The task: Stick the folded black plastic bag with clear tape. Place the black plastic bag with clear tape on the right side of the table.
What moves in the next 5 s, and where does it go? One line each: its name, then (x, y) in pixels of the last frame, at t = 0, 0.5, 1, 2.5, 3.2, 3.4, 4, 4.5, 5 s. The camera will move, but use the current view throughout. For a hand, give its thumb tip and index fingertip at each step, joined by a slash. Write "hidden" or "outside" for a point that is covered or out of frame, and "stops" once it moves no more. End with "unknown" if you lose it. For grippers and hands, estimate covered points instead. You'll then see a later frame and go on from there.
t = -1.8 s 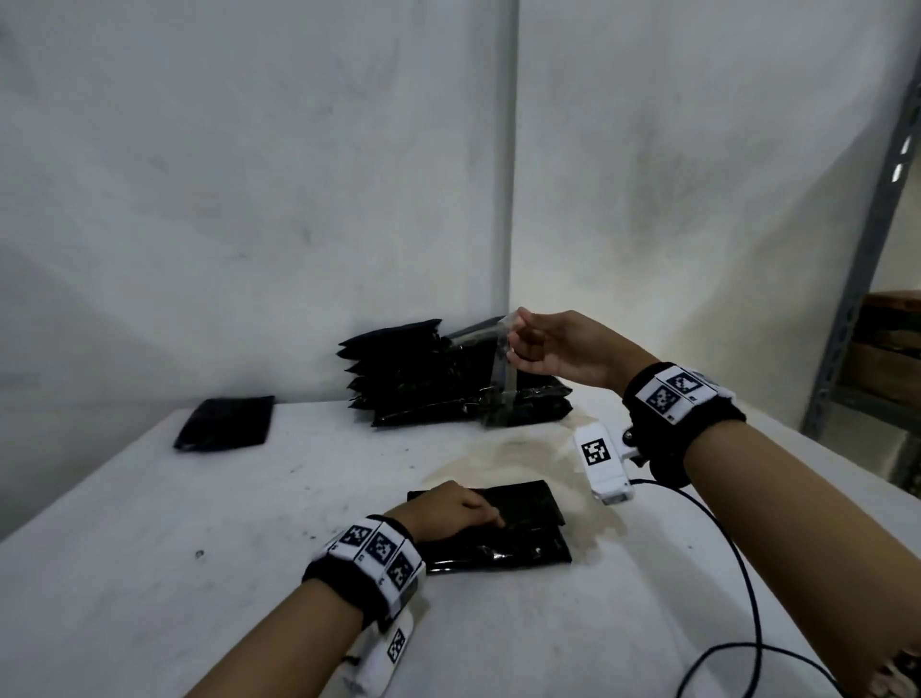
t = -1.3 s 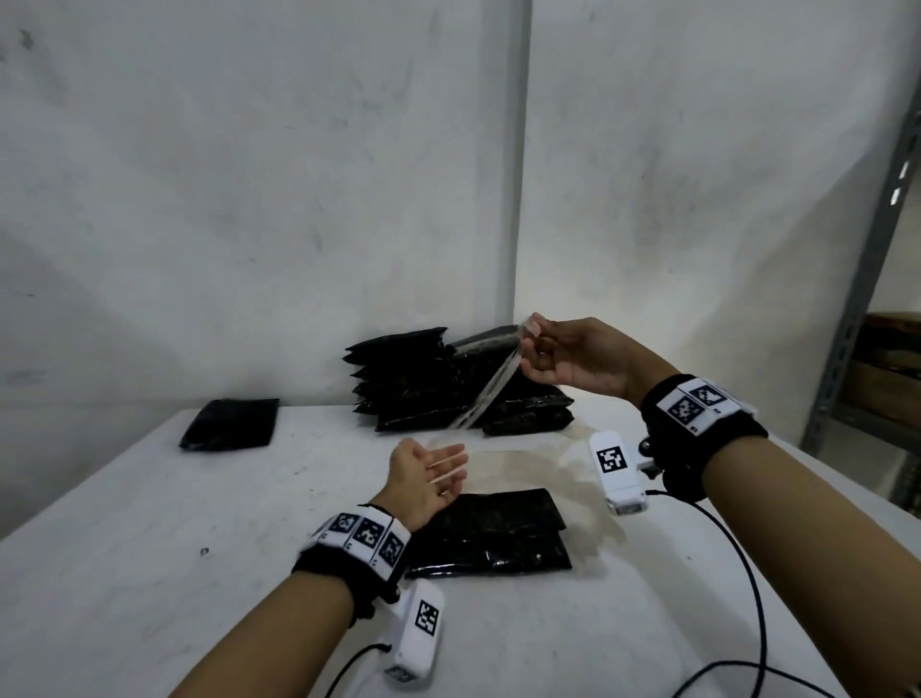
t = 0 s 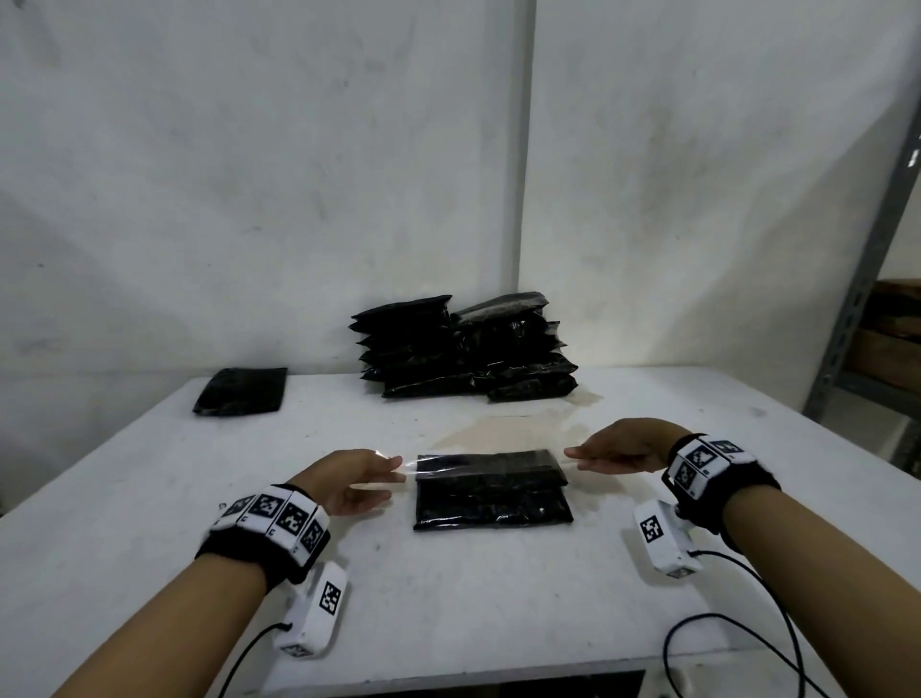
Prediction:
black plastic bag: (491, 491) (491, 491) (491, 491) (491, 491) (493, 480) (488, 461) (482, 435) (482, 420) (486, 415)
clear tape strip: (479, 463) (483, 469) (486, 472) (483, 487) (486, 479) (479, 465) (475, 436) (477, 420) (482, 411)
left hand: (401, 466)/(396, 468) (401, 476)/(380, 482) (404, 478)/(380, 486) (405, 499)/(382, 502) (405, 496)/(383, 503) (397, 480)/(382, 493) (380, 443)/(357, 444) (413, 430)/(413, 434) (425, 421)/(432, 425)
right hand: (567, 453)/(578, 457) (566, 462)/(580, 465) (567, 467)/(577, 471) (549, 479)/(581, 485) (537, 471)/(570, 468) (534, 450)/(548, 455) (527, 421)/(540, 429) (525, 406)/(536, 414) (532, 397)/(540, 408)

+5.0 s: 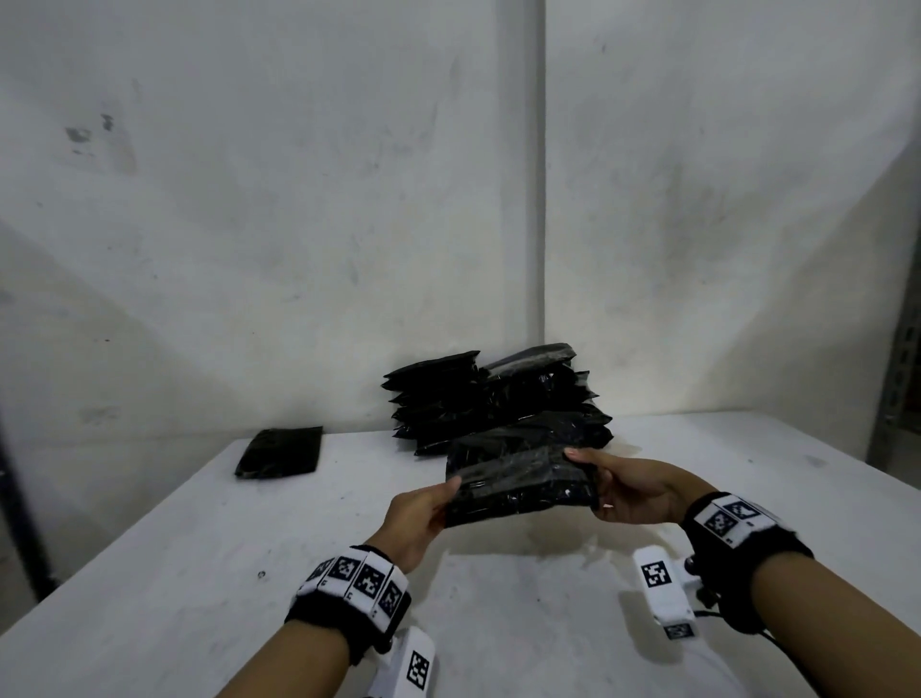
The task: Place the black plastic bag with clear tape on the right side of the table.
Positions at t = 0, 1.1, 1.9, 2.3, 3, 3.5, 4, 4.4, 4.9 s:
black plastic bag: (521, 476) (477, 487) (491, 528) (487, 535) (494, 522) (488, 508) (481, 498) (472, 474) (493, 422)
clear tape strip: (517, 472) (487, 481) (516, 518) (514, 519) (519, 514) (511, 496) (499, 490) (486, 475) (495, 422)
left hand: (460, 484)/(467, 487) (447, 474)/(464, 478) (429, 461)/(465, 496) (458, 528)/(478, 527) (505, 516)/(514, 490) (503, 499)/(511, 473) (497, 490)/(508, 465) (476, 441)/(483, 454) (455, 423)/(465, 418)
right hand: (568, 457)/(576, 468) (574, 478)/(568, 472) (563, 447)/(552, 425) (552, 446)/(539, 427) (542, 445)/(529, 433) (549, 404)/(539, 402) (519, 439)/(513, 446) (514, 426)/(505, 423) (537, 393)/(526, 397)

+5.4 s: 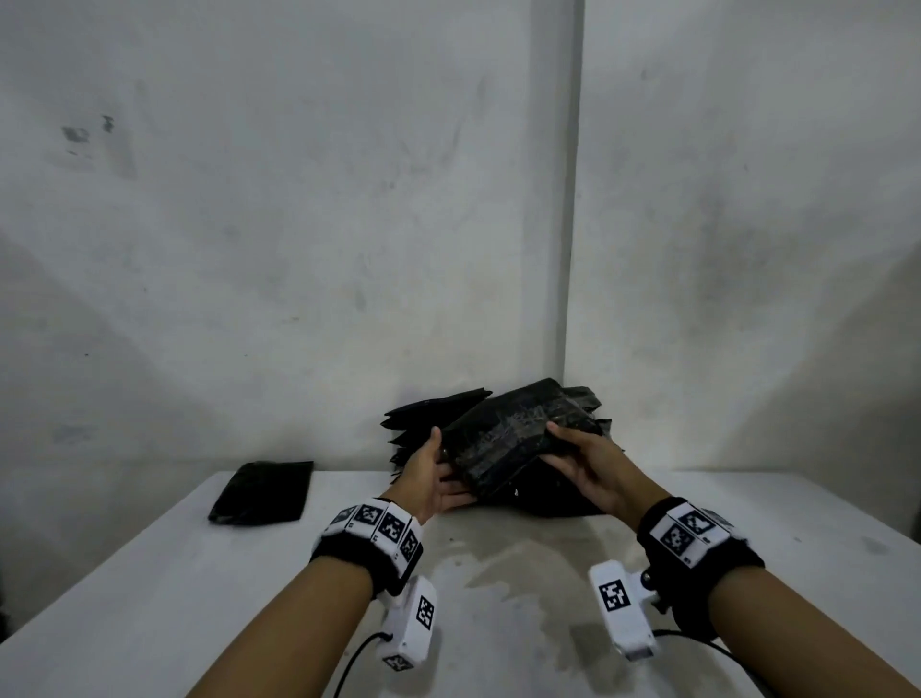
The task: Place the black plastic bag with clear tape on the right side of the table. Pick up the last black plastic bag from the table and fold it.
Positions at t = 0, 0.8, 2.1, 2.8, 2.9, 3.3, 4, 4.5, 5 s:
black plastic bag: (515, 438) (444, 405) stops
clear tape strip: (511, 436) (442, 401) (442, 401) hidden hidden hidden hidden hidden hidden
black plastic bag: (263, 492) (263, 492) (268, 496) (331, 474) (353, 470) (477, 551) (519, 624) stops
left hand: (442, 429)/(469, 449) (474, 485)/(449, 459) (250, 497)/(214, 510) (300, 475)/(271, 501) (337, 467)/(317, 477) (429, 505)/(440, 506) (461, 535)/(463, 545) (429, 535)/(431, 531) (426, 523)/(433, 526)
right hand: (548, 431)/(537, 423) (535, 398)/(563, 359) (272, 540)/(283, 505) (352, 419)/(337, 417) (375, 415)/(357, 416) (517, 450)/(493, 458) (569, 537)/(563, 548) (556, 530)/(563, 529) (569, 510)/(582, 521)

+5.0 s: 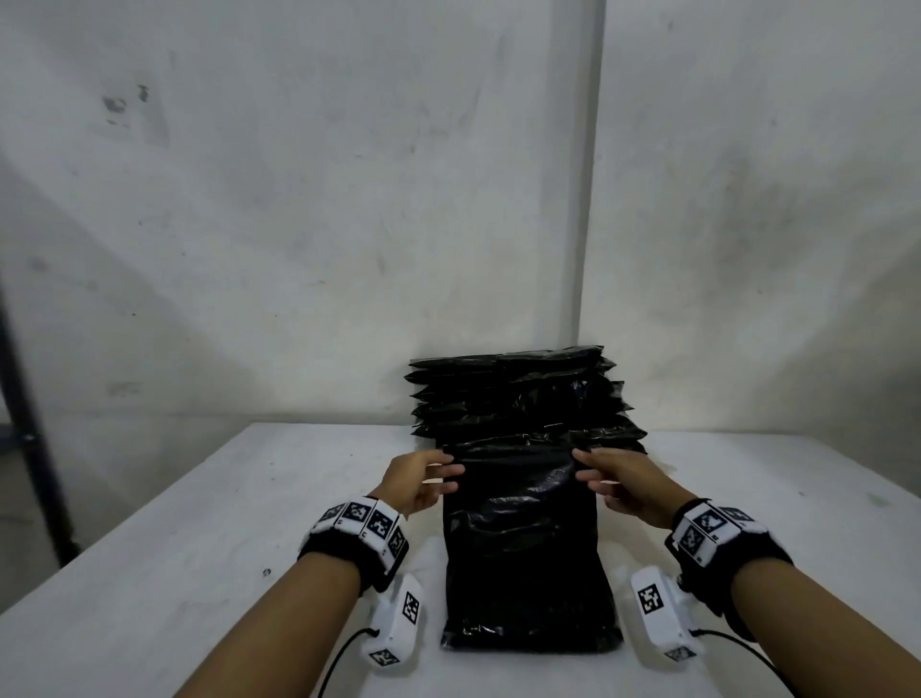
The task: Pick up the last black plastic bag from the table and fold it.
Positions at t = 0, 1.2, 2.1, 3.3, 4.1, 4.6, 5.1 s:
black plastic bag: (524, 547) (528, 581) (525, 589) (534, 596) (527, 592) (532, 601) (535, 597)
left hand: (444, 460)/(451, 462) (447, 536)/(449, 532) (461, 595)/(436, 547) (518, 595)/(512, 556) (440, 540)/(421, 531) (522, 639)/(531, 587) (527, 634)/(535, 582)
right hand: (576, 451)/(588, 461) (602, 520)/(594, 519) (601, 605)/(610, 601) (552, 581)/(564, 561) (549, 598)/(554, 576) (549, 597)/(553, 576) (562, 567)/(590, 557)

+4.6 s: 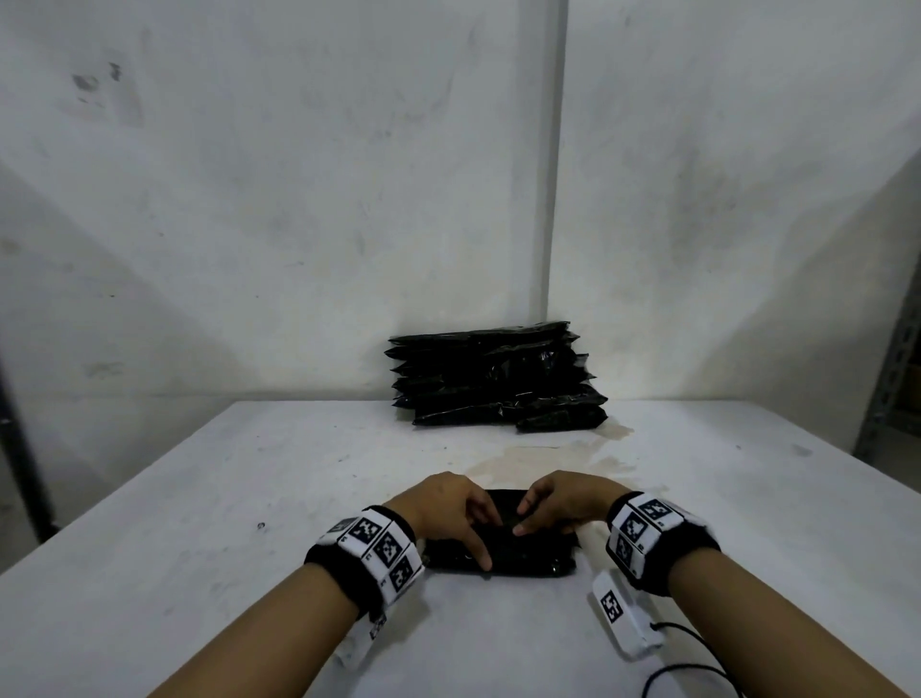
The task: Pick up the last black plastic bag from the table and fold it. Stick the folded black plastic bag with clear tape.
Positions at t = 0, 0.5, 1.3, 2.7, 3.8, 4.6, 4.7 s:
left hand: (491, 564)/(500, 524) (496, 561)/(504, 520) (496, 565)/(497, 526) (518, 572)/(511, 532) (520, 565)/(519, 527) stops
right hand: (515, 532)/(520, 516) (528, 508)/(552, 499) (549, 527)/(564, 524) (562, 529)/(569, 526) (678, 488)/(671, 486) (696, 518)/(693, 512) (706, 524)/(703, 518)

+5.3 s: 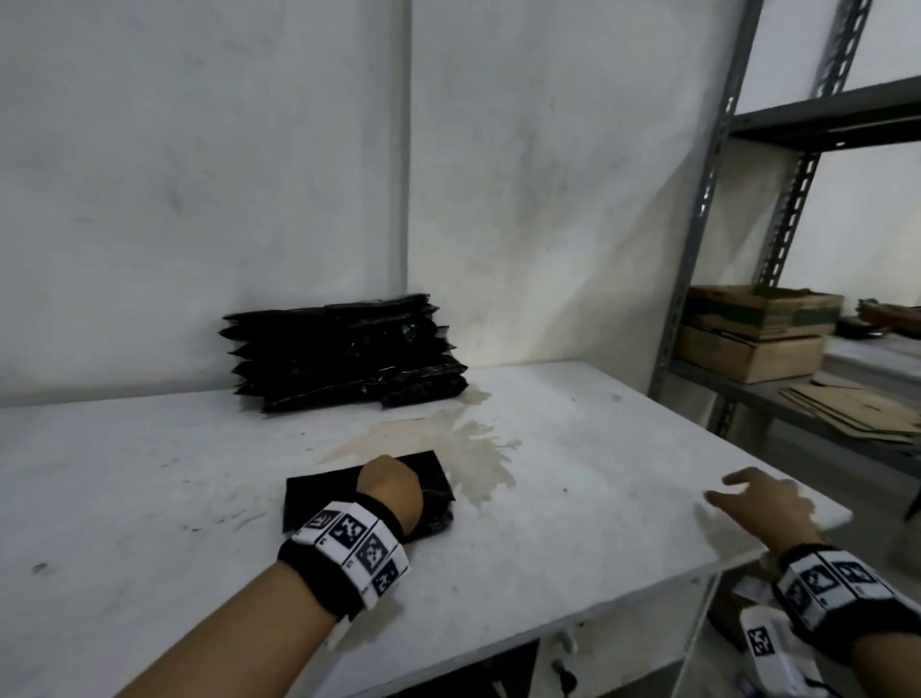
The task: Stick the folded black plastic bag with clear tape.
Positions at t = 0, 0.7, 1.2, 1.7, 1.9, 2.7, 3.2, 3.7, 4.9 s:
black plastic bag: (368, 499) (384, 496) (382, 498) stops
clear tape strip: hidden hidden (778, 558) (718, 440) (625, 419) (427, 426) (392, 430) (360, 413) (382, 465)
left hand: (404, 495)/(399, 489) (443, 495)/(442, 476) (455, 485)/(445, 477) (424, 515)/(429, 484) (406, 532)/(415, 490) (399, 523)/(396, 496) (375, 441)/(374, 454) (358, 429)/(371, 424) (336, 463)/(333, 464)
right hand: (699, 496)/(717, 488) (797, 523)/(806, 547) (797, 540)/(795, 570) (734, 420)/(737, 436) (635, 398)/(642, 414) (433, 410)/(443, 418) (410, 408)/(412, 417) (387, 399)/(379, 407) (425, 447)/(424, 450)

